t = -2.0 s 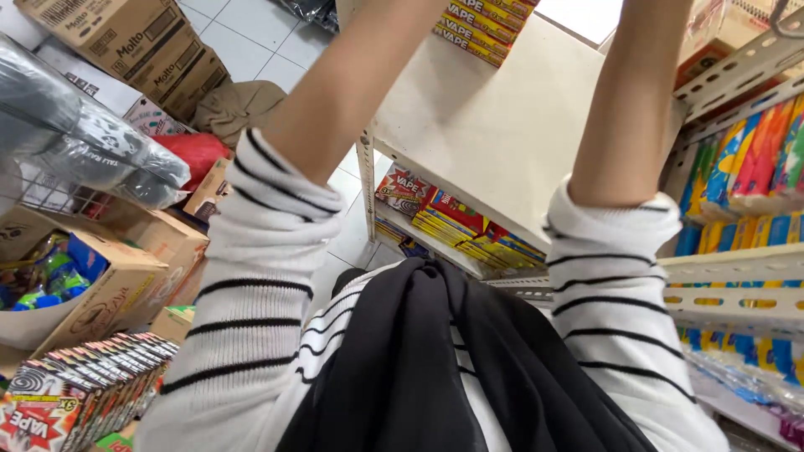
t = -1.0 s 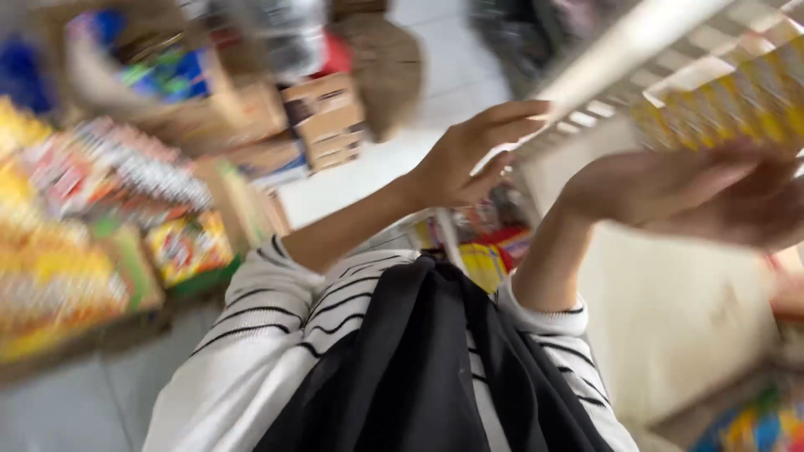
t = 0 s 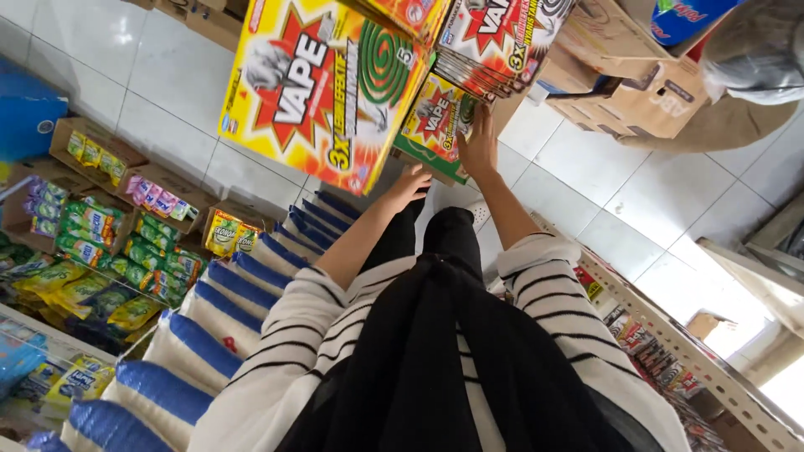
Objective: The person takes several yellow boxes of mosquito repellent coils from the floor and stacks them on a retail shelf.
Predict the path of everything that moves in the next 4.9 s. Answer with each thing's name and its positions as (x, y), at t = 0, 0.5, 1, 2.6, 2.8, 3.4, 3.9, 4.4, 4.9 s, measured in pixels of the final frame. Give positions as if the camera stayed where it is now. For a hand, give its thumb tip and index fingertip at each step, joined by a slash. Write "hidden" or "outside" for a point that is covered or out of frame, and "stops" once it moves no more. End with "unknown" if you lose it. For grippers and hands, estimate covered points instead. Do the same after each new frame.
yellow VAPE mosquito coil box: (438, 118) (465, 111) (543, 191) hidden hidden hidden hidden hidden hidden
yellow VAPE mosquito coil box: hidden hidden (421, 158) (421, 158) (421, 158) (421, 158) (421, 158) (421, 158) (425, 97)
left hand: (436, 167)/(428, 156) (449, 144)/(438, 129) (470, 192)/(477, 158) unknown
right hand: (455, 133)/(478, 101) (467, 152)/(480, 128) (490, 194)/(514, 162) unknown

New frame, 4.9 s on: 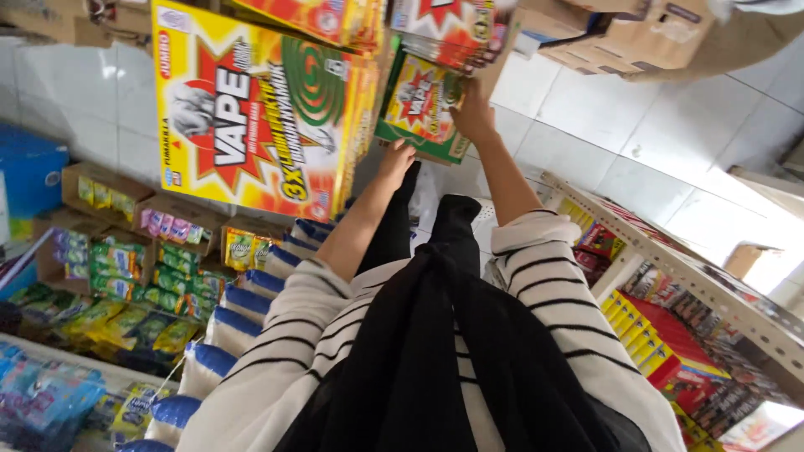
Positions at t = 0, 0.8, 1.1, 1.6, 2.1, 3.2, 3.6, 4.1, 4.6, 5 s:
yellow VAPE mosquito coil box: (425, 100) (507, 158) (644, 261) (703, 414) outside outside outside stops
yellow VAPE mosquito coil box: (251, 113) (251, 113) (251, 113) (251, 113) (251, 113) (251, 113) (251, 113) (251, 113) (218, 105) (213, 155)
left hand: (421, 135)/(416, 124) (463, 181)/(464, 140) (553, 245)/(582, 208) (632, 351)/(680, 331) outside outside (672, 337)/(712, 348) (303, 251)/(309, 243) (221, 214)/(153, 188) (193, 241)/(148, 207)
right hand: (443, 108)/(459, 79) (513, 185)/(543, 167) (574, 238)/(622, 223) (672, 409)/(730, 429) outside outside outside (482, 247)/(486, 235) (264, 144)/(258, 97) (299, 217)/(285, 190)

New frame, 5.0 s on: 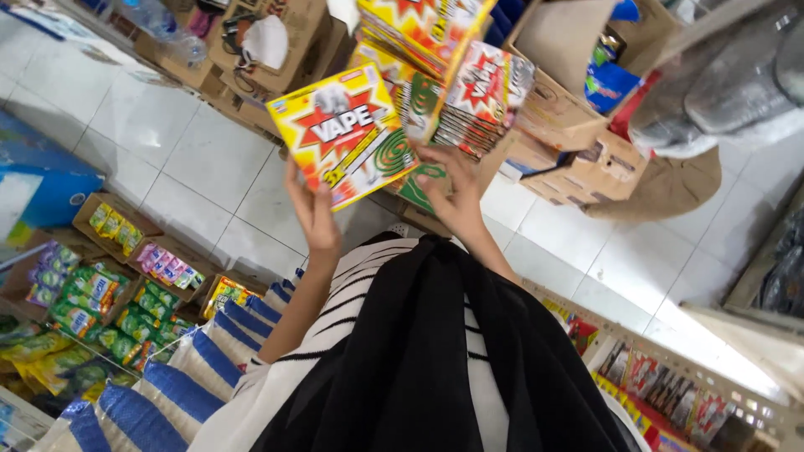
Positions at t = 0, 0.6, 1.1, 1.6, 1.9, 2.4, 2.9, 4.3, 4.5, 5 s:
yellow VAPE mosquito coil box: (344, 136) (619, 234) (765, 354) outside outside outside outside hidden hidden hidden
yellow VAPE mosquito coil box: (402, 85) (402, 85) (402, 85) hidden hidden hidden hidden (394, 76) (376, 82) (436, 132)
left hand: (325, 184)/(296, 153) (592, 240)/(605, 201) (723, 331)/(757, 305) outside outside outside outside (364, 156)/(354, 131) (360, 148)/(359, 129) (387, 183)/(381, 153)
right hand: (421, 177)/(422, 151) (652, 251)/(693, 226) (743, 377)/outside (782, 450)/outside outside outside outside (451, 82)/(461, 48) (440, 87)/(448, 72) (463, 165)/(485, 144)

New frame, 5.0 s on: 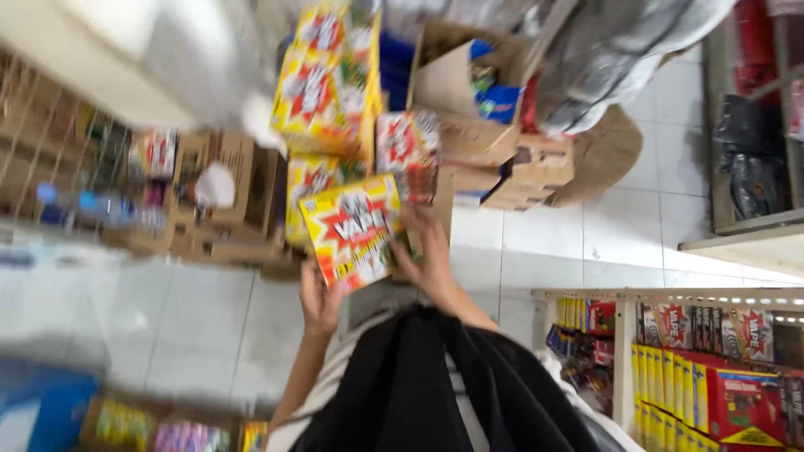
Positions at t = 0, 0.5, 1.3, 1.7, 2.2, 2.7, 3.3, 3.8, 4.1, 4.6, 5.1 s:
yellow VAPE mosquito coil box: (356, 232) (616, 280) outside outside outside outside outside hidden hidden hidden hidden
yellow VAPE mosquito coil box: (320, 182) (320, 182) (320, 182) (320, 182) (320, 182) (320, 182) (320, 182) (320, 182) (320, 182) (335, 213) (336, 235)
left hand: (340, 282)/(327, 257) (545, 288)/(545, 265) outside outside outside outside (706, 310)/(741, 282) (432, 273)/(437, 258) (343, 286)/(314, 268) (353, 291)/(344, 267) (338, 272)/(323, 257)
right hand: (395, 245)/(404, 222) (627, 268)/(646, 242) outside outside outside outside outside (532, 214)/(533, 206) (404, 207)/(401, 178) (384, 195)/(382, 169) (394, 243)/(396, 237)

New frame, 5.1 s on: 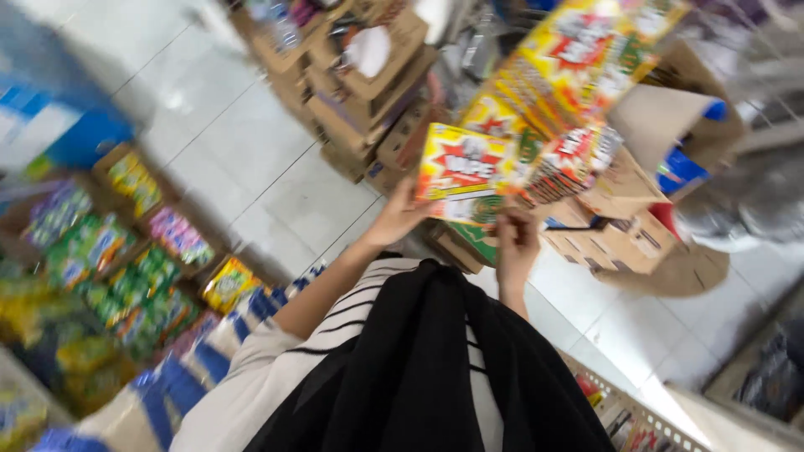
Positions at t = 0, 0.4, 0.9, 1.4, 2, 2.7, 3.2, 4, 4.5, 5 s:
yellow VAPE mosquito coil box: (467, 173) (546, 244) (716, 411) outside outside outside outside hidden hidden hidden
yellow VAPE mosquito coil box: (502, 123) (502, 123) (502, 123) hidden hidden hidden hidden (436, 120) (426, 141) (487, 190)
left hand: (432, 205)/(426, 181) (481, 235)/(493, 208) (662, 385)/(681, 365) outside/(751, 444) outside outside outside (406, 183)/(410, 162) (396, 167)/(401, 143) (436, 206)/(450, 169)
right hand: (502, 218)/(506, 214) (600, 279)/(624, 272) outside outside outside outside outside (479, 152)/(499, 122) (459, 170)/(470, 161) (495, 186)/(546, 163)

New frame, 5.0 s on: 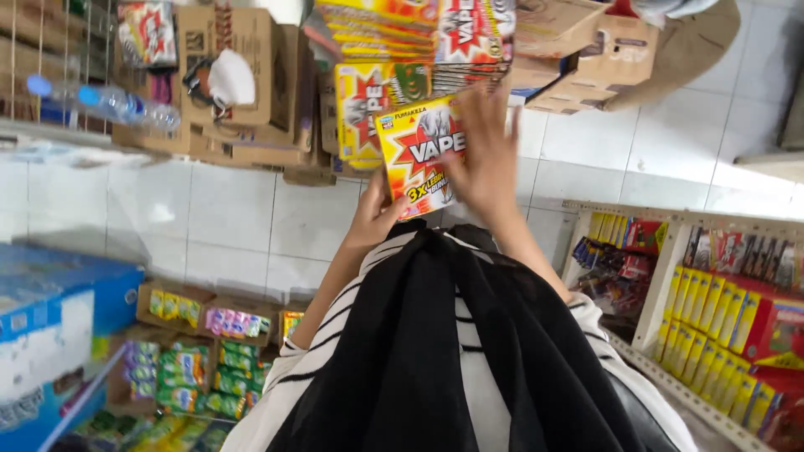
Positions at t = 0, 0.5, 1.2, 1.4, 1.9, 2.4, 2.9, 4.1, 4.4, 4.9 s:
yellow VAPE mosquito coil box: (433, 156) (598, 177) outside outside outside outside outside outside hidden hidden
left hand: (406, 197)/(393, 155) (528, 205)/(534, 161) outside outside outside outside outside (725, 247)/(759, 201) (475, 170)/(470, 140) (299, 181)/(280, 164)
right hand: (437, 147)/(465, 90) (641, 187)/(701, 161) outside outside outside outside outside outside outside (349, 115)/(347, 85)

